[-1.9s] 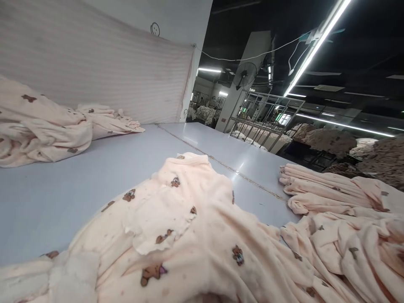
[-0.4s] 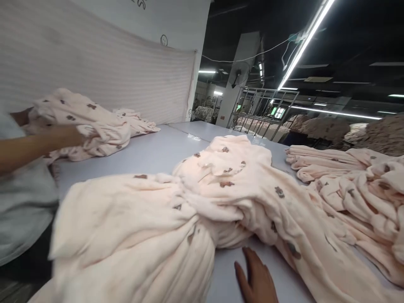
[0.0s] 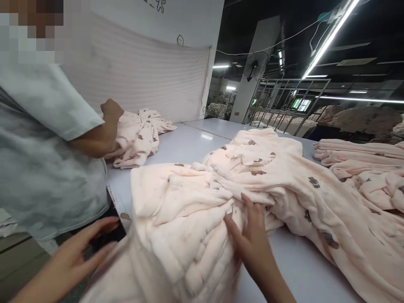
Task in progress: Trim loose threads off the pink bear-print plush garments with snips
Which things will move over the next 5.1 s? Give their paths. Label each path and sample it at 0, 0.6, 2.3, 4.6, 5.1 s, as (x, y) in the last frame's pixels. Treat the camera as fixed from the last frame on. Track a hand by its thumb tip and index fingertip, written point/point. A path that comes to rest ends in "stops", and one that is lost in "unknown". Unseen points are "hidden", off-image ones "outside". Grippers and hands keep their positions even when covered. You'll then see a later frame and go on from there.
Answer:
stack of pink bear-print plush garments: (180, 231) (217, 209) (228, 228) hidden (230, 228)
left hand: (114, 258)/(124, 228) (227, 193)/(226, 181) (177, 286)/(203, 247) unknown
right hand: (236, 216)/(247, 197) (251, 190)/(254, 186) outside/(231, 283) unknown

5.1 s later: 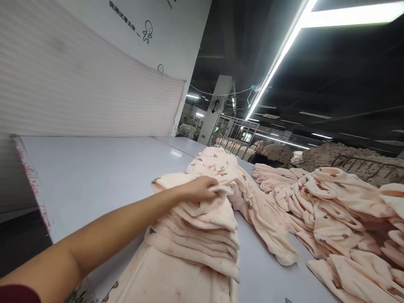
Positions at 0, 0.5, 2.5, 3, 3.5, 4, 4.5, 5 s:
stack of pink bear-print plush garments: (193, 236) (191, 224) (189, 210) (197, 211) (203, 221) (201, 221) (193, 220) (196, 220)
green-handled thread snips: hidden (239, 236) hidden hidden hidden (252, 219) (221, 215) (227, 214)
left hand: (219, 199)/(217, 196) (215, 207)/(213, 206) (206, 196)/(206, 192) (207, 181)/(205, 181) (223, 209)/(226, 210) (222, 214)/(218, 208) (213, 199)/(210, 201) (220, 200)/(207, 203)

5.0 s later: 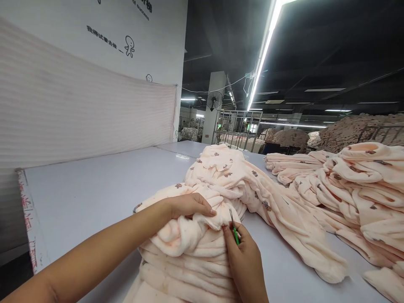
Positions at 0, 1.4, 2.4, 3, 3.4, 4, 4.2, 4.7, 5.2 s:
stack of pink bear-print plush garments: (189, 248) (181, 249) (192, 250) (194, 262) (192, 262) (186, 253) stops
green-handled thread snips: (235, 231) (221, 235) (272, 240) (280, 245) (270, 243) (228, 236) (227, 235) (232, 236) (219, 234)
left hand: (219, 215)/(204, 220) (212, 212)/(197, 218) (227, 222)/(230, 226) (234, 250)/(227, 235) (224, 245)/(227, 238) (203, 219)/(207, 215) (202, 222)/(212, 215) (206, 225)/(209, 218) (202, 214)/(200, 206)
right hand: (227, 223)/(226, 224) (209, 233)/(210, 241) (256, 229)/(262, 247) (267, 230)/(269, 258) (256, 231)/(258, 253) (210, 233)/(221, 245) (216, 236)/(219, 241) (219, 227)/(216, 228) (213, 229)/(211, 243)

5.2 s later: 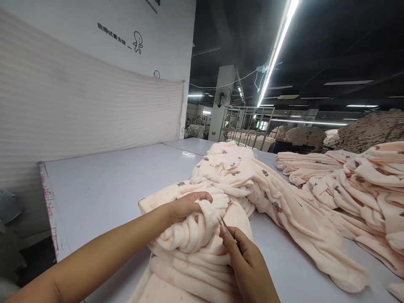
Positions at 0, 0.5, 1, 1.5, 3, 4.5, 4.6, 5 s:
stack of pink bear-print plush garments: (193, 248) (193, 247) (193, 249) (193, 247) (202, 256) (204, 258) (204, 258) (201, 252)
green-handled thread snips: (229, 233) (229, 234) (237, 234) (237, 235) (286, 240) (254, 261) (253, 260) (253, 249)
left hand: (212, 212)/(209, 204) (214, 213)/(210, 205) (217, 215)/(225, 221) (226, 210)/(205, 212) (241, 250)/(246, 247) (221, 248)/(226, 240) (220, 249)/(226, 241) (222, 241)/(227, 235)
right hand: (224, 228)/(221, 241) (217, 228)/(221, 244) (226, 228)/(230, 239) (225, 229)/(227, 240) (270, 228)/(273, 244) (242, 253)/(253, 281) (242, 254)/(253, 281) (233, 244)/(245, 260)

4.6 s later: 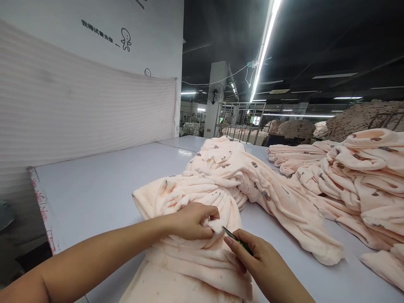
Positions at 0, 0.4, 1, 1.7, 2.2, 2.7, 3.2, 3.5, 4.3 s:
stack of pink bear-print plush garments: (194, 242) (192, 238) (188, 236) (187, 238) (193, 248) (193, 249) (194, 246) (188, 243) (187, 240)
green-handled thread snips: (237, 240) (237, 230) (228, 221) (229, 223) (266, 228) (267, 228) (255, 226) (244, 241) (238, 241)
left hand: (209, 233)/(214, 227) (210, 226)/(215, 221) (216, 210)/(204, 213) (215, 211)/(206, 217) (237, 263)/(234, 254) (233, 270)/(236, 254) (212, 235)/(221, 229) (210, 242)/(223, 234) (220, 217)/(209, 230)
right hand: (227, 236)/(237, 258) (219, 227)/(230, 241) (219, 218)/(224, 225) (224, 217)/(228, 240) (250, 213)/(254, 234) (250, 214)/(257, 236) (242, 214)/(246, 236) (226, 232)/(233, 248) (226, 234)/(227, 242)

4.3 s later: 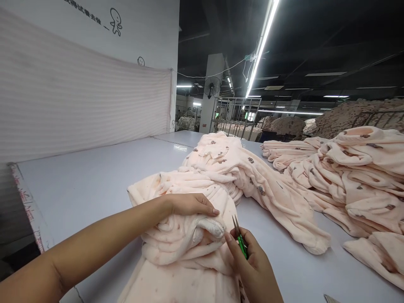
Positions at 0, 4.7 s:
stack of pink bear-print plush garments: (188, 238) (164, 255)
left hand: (221, 215)/(210, 227) outside/(163, 266)

